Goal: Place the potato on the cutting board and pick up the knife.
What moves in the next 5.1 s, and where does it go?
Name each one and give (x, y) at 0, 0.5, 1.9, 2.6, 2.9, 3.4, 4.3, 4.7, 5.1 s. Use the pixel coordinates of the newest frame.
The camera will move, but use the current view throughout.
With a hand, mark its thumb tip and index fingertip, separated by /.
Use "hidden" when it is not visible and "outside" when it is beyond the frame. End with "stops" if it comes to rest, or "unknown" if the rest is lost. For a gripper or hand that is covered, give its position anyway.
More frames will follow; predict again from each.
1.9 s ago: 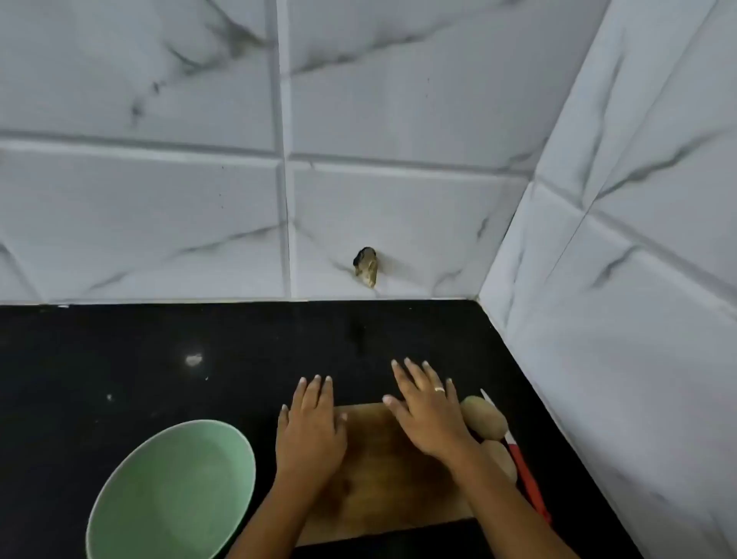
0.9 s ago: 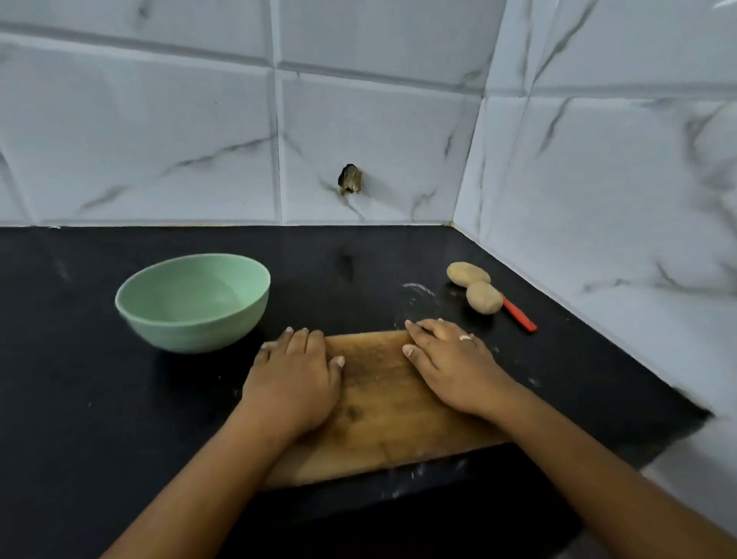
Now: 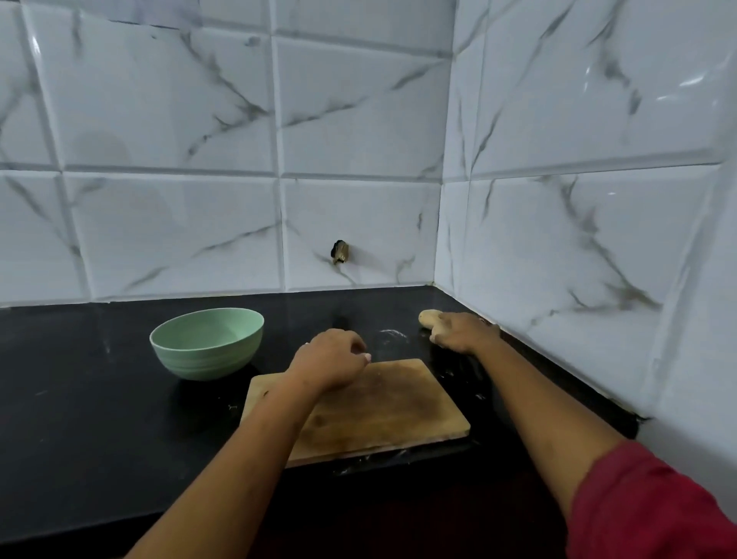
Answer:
green bowl: (207, 342) (207, 342) (207, 342) (207, 342) (207, 342) (286, 323) (318, 324) stops
red-handled knife: (466, 338) (466, 338) (466, 338) (466, 338) (466, 338) (466, 338) (456, 332) (461, 340) (442, 339)
brown potato: (442, 331) (461, 366) (460, 379) stops
oval brown potato: (430, 318) (430, 318) (371, 341) (317, 388) (307, 391) (312, 391) (344, 390) stops
left hand: (369, 355)/(365, 348) (379, 366)/(378, 360) (368, 368)/(348, 323) (345, 388)/(314, 359) (332, 399)/(309, 353) (324, 396)/(307, 348) (346, 392)/(335, 359) (353, 404)/(335, 363) (352, 405)/(337, 366)
right hand: (437, 339)/(432, 336) (442, 379)/(442, 350) (362, 348)/(378, 313) (335, 336)/(333, 332) (272, 347)/(256, 316) (319, 326)/(320, 315) (460, 352)/(467, 341) (459, 348)/(471, 338) (441, 350)/(468, 337)

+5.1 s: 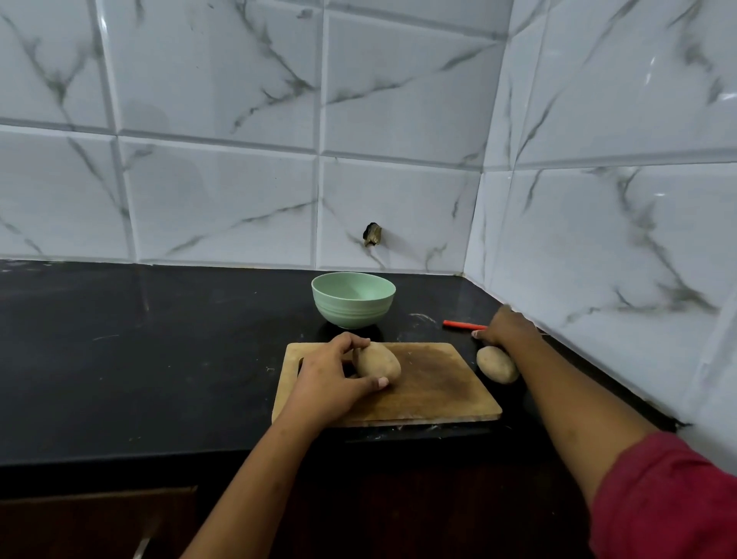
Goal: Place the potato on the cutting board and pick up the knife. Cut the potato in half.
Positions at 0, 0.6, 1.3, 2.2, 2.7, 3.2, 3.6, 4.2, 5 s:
red-handled knife: (472, 327) (495, 341) (405, 356) (395, 356) (389, 356) (376, 350) (377, 359) (379, 363) (386, 378)
right hand: (471, 338)/(499, 328) (493, 333)/(493, 335) (415, 350)/(403, 342) (410, 353)/(402, 357) (407, 344)/(396, 345) (394, 344)/(392, 348) (397, 361)/(396, 366) (405, 370)/(400, 368) (393, 373)/(394, 369)

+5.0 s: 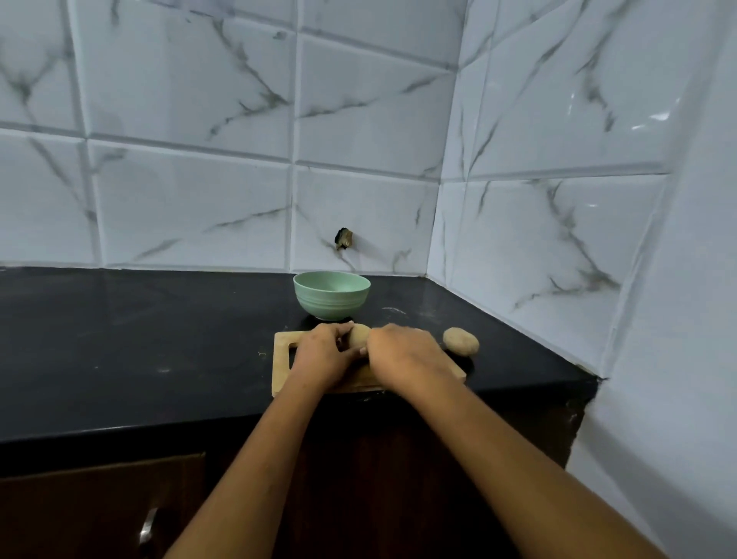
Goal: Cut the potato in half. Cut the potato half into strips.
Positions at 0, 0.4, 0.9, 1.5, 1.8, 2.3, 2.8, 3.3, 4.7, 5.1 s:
red-handled knife: (377, 346) (378, 350) (376, 350) (380, 353) (384, 357) (401, 341) (388, 324) (387, 311) (380, 305) (370, 304)
oval brown potato: (359, 338) (366, 339) (367, 339) (367, 339) (368, 341) (353, 342) (356, 344) (352, 336) (337, 328) (354, 323)
potato half: hidden hidden hidden hidden hidden (376, 339) (378, 339) (379, 325) hidden (418, 328)
left hand: (365, 346)/(353, 318) (370, 348)/(356, 316) (368, 346)/(355, 316) (373, 346)/(353, 319) (378, 345)/(351, 319) (371, 345)/(357, 328) (375, 356)/(349, 329) (374, 357)/(344, 325) (351, 347)/(337, 305) (359, 349)/(343, 294)
right hand: (376, 347)/(376, 345) (397, 365)/(388, 361) (388, 365)/(388, 371) (390, 371)/(389, 376) (400, 381)/(392, 378) (408, 346)/(417, 372) (376, 326)/(388, 345) (374, 330)/(377, 337) (374, 316)/(378, 325) (353, 322)/(362, 316)

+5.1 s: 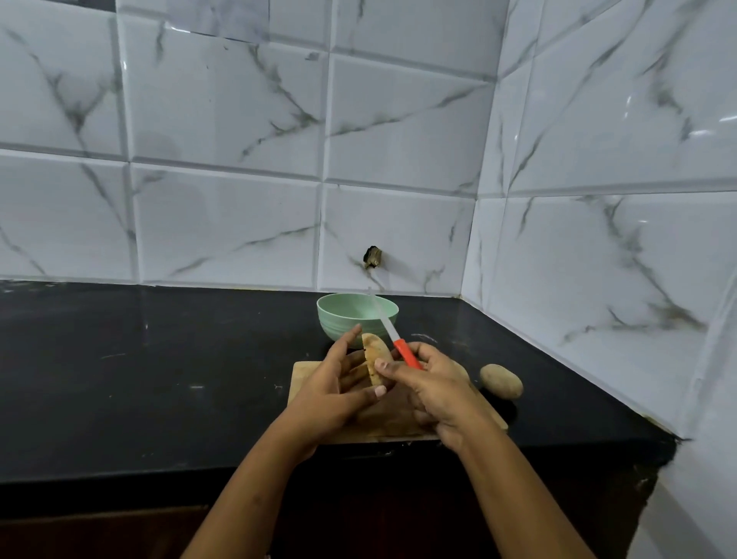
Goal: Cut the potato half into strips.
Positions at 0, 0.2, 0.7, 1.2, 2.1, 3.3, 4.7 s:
red-handled knife: (396, 339) (393, 348) (417, 377) (414, 393) (413, 417) (385, 374) (428, 392)
oval brown potato: (378, 361) (383, 375) (380, 387) stops
left hand: (382, 391)/(367, 326) (392, 406)/(373, 342) (389, 394)/(381, 359) (389, 392)/(389, 375) (386, 390)/(377, 363) (386, 392)/(387, 396) (391, 394)/(381, 360)
right hand: (376, 360)/(386, 352) (379, 379)/(396, 362) (424, 376)/(416, 371) (422, 389)/(408, 362) (426, 425)/(413, 414) (409, 397)/(395, 383) (434, 396)/(421, 371)

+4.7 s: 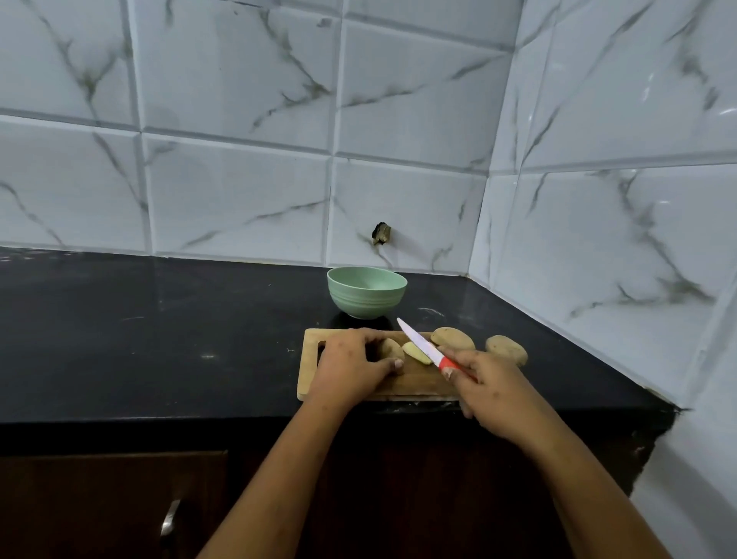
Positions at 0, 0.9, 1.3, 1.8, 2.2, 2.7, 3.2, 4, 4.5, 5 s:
red-handled knife: (435, 356) (407, 349) (395, 344) (410, 364) (410, 369) (411, 369) (426, 364) (406, 352) (387, 341) (400, 356)
left hand: (399, 358)/(390, 327) (396, 355)/(392, 342) (395, 356)/(391, 338) (395, 358)/(391, 355) (396, 359)/(396, 356) (396, 359)/(391, 345) (396, 359)/(388, 332) (392, 358)/(393, 355) (387, 357)/(386, 340) (386, 358)/(388, 348)
right hand: (441, 359)/(429, 337) (423, 356)/(410, 335) (419, 359)/(404, 338) (416, 362)/(404, 350) (421, 373)/(410, 367) (427, 382)/(420, 379) (433, 365)/(430, 364) (421, 364)/(422, 362) (416, 378)/(410, 366) (412, 375)/(413, 370)

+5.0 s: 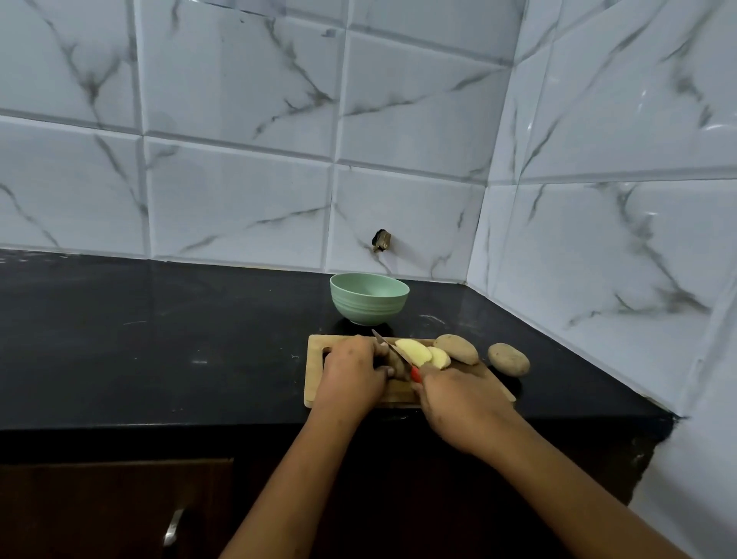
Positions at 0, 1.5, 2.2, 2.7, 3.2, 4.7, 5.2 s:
red-handled knife: (407, 363) (418, 377) (443, 379) (443, 370) (426, 373) stops
left hand: (391, 365)/(393, 355) (391, 356)/(390, 352) (416, 365)/(391, 337) (375, 360)/(390, 339) (366, 343)/(379, 334) (392, 372)/(385, 341) (393, 371)/(389, 338)
right hand: (418, 382)/(418, 376) (428, 383)/(410, 367) (453, 376)/(437, 357) (447, 376)/(438, 349) (432, 374)/(418, 349) (435, 367)/(420, 352) (434, 370)/(420, 355)

